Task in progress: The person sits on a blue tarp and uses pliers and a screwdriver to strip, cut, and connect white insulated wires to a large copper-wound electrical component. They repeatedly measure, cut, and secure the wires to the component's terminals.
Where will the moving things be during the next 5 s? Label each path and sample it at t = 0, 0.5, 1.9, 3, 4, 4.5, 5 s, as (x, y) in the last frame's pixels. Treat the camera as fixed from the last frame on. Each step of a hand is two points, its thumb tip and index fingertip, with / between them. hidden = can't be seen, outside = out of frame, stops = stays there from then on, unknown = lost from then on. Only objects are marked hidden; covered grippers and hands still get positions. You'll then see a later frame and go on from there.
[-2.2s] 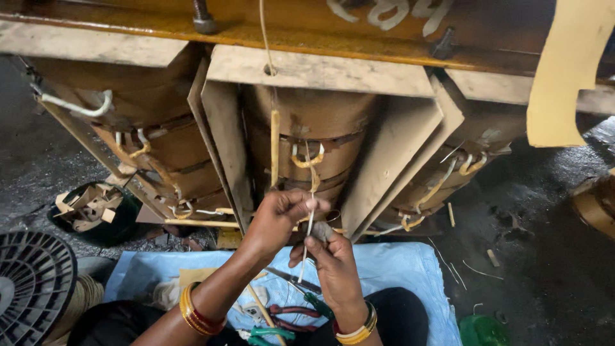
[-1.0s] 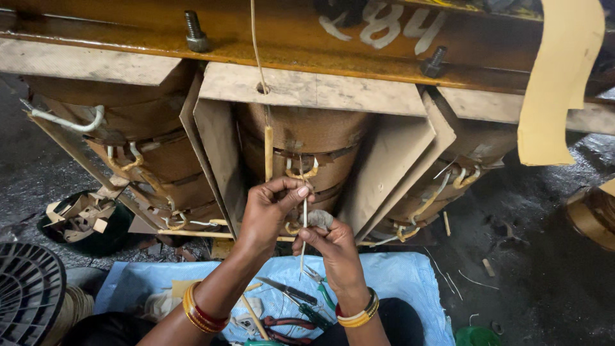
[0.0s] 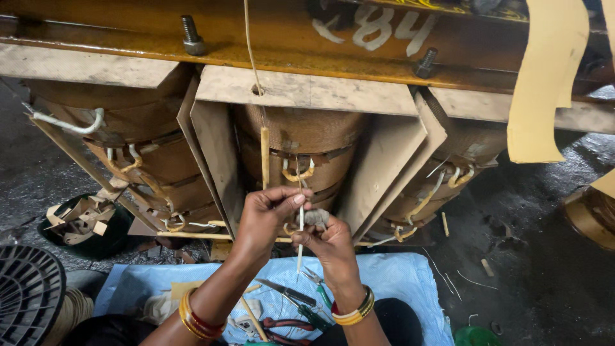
short white sleeved wire lead: (301, 233) (300, 231) (297, 199) (260, 160) (268, 157) (268, 150) (272, 150)
yellow sleeved wire lead: (265, 161) (265, 161) (265, 161) (262, 174) (271, 148) stops
left hand: (302, 196)/(310, 191) (303, 189)/(305, 189) (288, 292)/(302, 269) (176, 135)/(171, 104) (226, 128)/(234, 119) (230, 126)/(236, 115) (233, 125)/(238, 114)
right hand: (296, 234)/(299, 225) (296, 240)/(301, 231) (309, 231)/(302, 236) (274, 140)/(266, 126) (265, 141)/(262, 136) stops

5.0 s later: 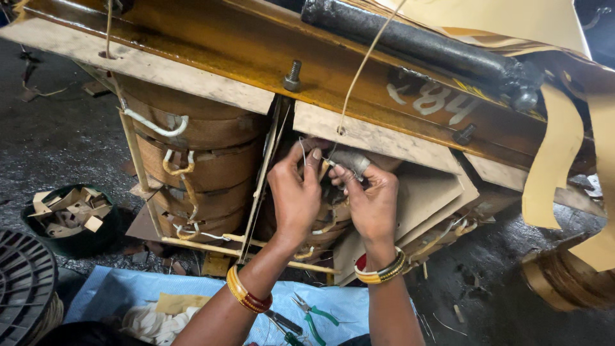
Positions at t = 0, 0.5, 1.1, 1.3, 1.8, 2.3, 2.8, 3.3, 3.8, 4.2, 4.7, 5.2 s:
short white sleeved wire lead: (340, 178) (340, 176) (342, 173) (345, 176) (345, 178) (334, 185) (330, 179) (339, 179) (347, 180) (351, 185) (345, 184) (336, 181)
yellow sleeved wire lead: (323, 171) (323, 173) hidden hidden hidden hidden (319, 186) (325, 181) (328, 180) (330, 180) (333, 179) hidden
left hand: (316, 153)/(317, 144) (320, 157)/(317, 154) (329, 163)/(326, 153) (330, 165)/(329, 155) (334, 170)/(326, 160) (331, 184)/(322, 174) (311, 171)/(312, 164) (320, 163)/(318, 158) (336, 177)/(327, 160) (341, 176)/(339, 161) (336, 179)/(325, 163) (324, 172)/(321, 176)
right hand: (337, 168)/(333, 165) (335, 168)/(332, 161) (343, 166)/(339, 156) (354, 162)/(356, 158) (364, 168)/(363, 166) (333, 194)/(337, 187) (332, 178)/(335, 167) (351, 179)/(356, 164) (353, 190)/(367, 168) (375, 191)/(387, 180) (358, 189)/(380, 179) (344, 187)/(360, 170)

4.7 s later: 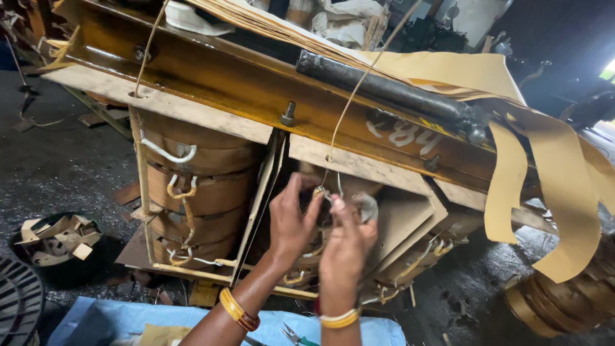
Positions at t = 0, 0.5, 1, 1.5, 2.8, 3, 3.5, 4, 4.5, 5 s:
short white sleeved wire lead: (328, 197) (321, 195) (324, 196) (330, 202) (322, 197) (325, 196) (329, 195) (330, 196) (324, 181) (325, 197)
right hand: (339, 201)/(356, 193) (327, 200)/(340, 186) (324, 198)/(329, 185) (328, 202)/(330, 186) (326, 199)/(337, 187) (330, 200)/(342, 185) (336, 193)/(343, 181) (338, 191)/(353, 188) (331, 196)/(339, 189) (326, 198)/(326, 189)

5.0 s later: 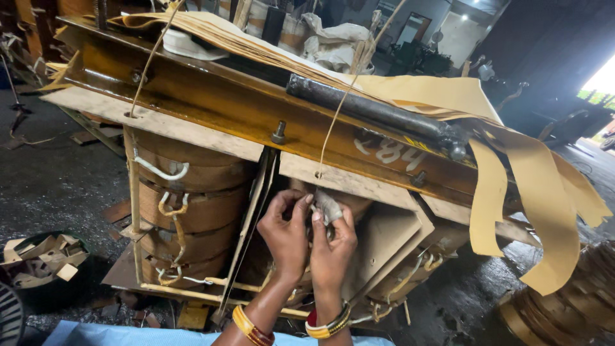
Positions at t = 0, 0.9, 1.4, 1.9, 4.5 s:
left hand: (304, 197)/(302, 196) (310, 202)/(312, 196) (315, 200)/(310, 194) (322, 204)/(314, 199) unknown
right hand: (315, 211)/(316, 203) (322, 197)/(331, 191) (323, 197)/(336, 193) (335, 201)/(342, 203) outside

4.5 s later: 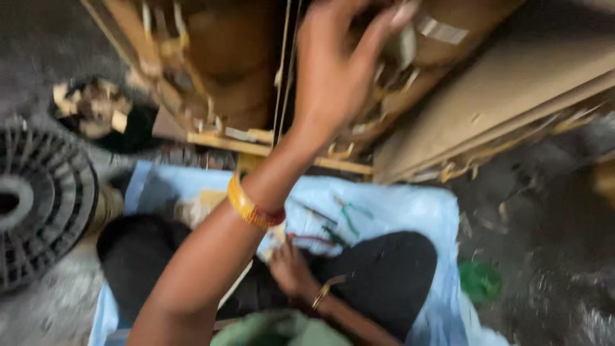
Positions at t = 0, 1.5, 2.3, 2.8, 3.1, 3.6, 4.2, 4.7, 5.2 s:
short white sleeved wire lead: hidden (426, 45) (424, 62) (388, 76) (399, 49) (406, 64) (407, 68) (417, 62) (449, 61)
yellow sleeved wire lead: hidden hidden (367, 102) (349, 107) (349, 93) (353, 107) (364, 87) (361, 109) (358, 134)
green-handled wire cutters: hidden (422, 84) (295, 244) (290, 215) stops
green-handled needle-nose pliers: (348, 211) (348, 211) (348, 211) (348, 211) (338, 218) (444, 125) (446, 90) (464, 11) (520, 154)
right hand: (275, 262)/(276, 250) (412, 129)/(436, 102) (288, 249)/(296, 247) (342, 232)/(346, 219) (328, 226)/(334, 224) (419, 130)/(366, 142) (406, 98)/(349, 118) (387, 36)/(314, 58) (397, 81)/(312, 105)

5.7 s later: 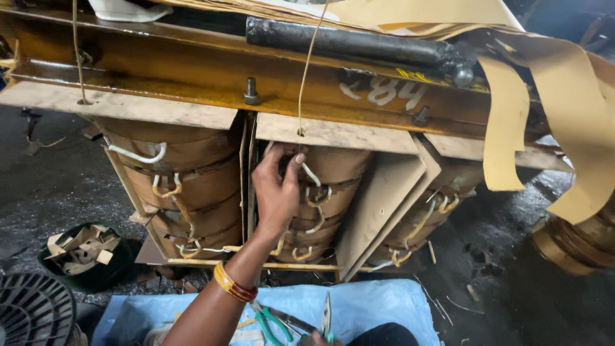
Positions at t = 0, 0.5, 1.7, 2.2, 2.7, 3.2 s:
short white sleeved wire lead: (311, 175) (296, 175) (296, 175) (296, 175) (296, 175) hidden
yellow sleeved wire lead: (283, 236) (282, 192) stops
green-handled needle-nose pliers: (327, 332) (334, 307) (299, 295) stops
left hand: (301, 156)/(296, 149) (280, 200)/(275, 175) (227, 247)/(231, 232) (220, 251)/(230, 239) (209, 262)/(209, 240) outside
right hand: (313, 315)/(305, 327) (338, 312)/(347, 315) (278, 243)/(280, 241) (276, 247)/(279, 248) (273, 260)/(274, 254) outside

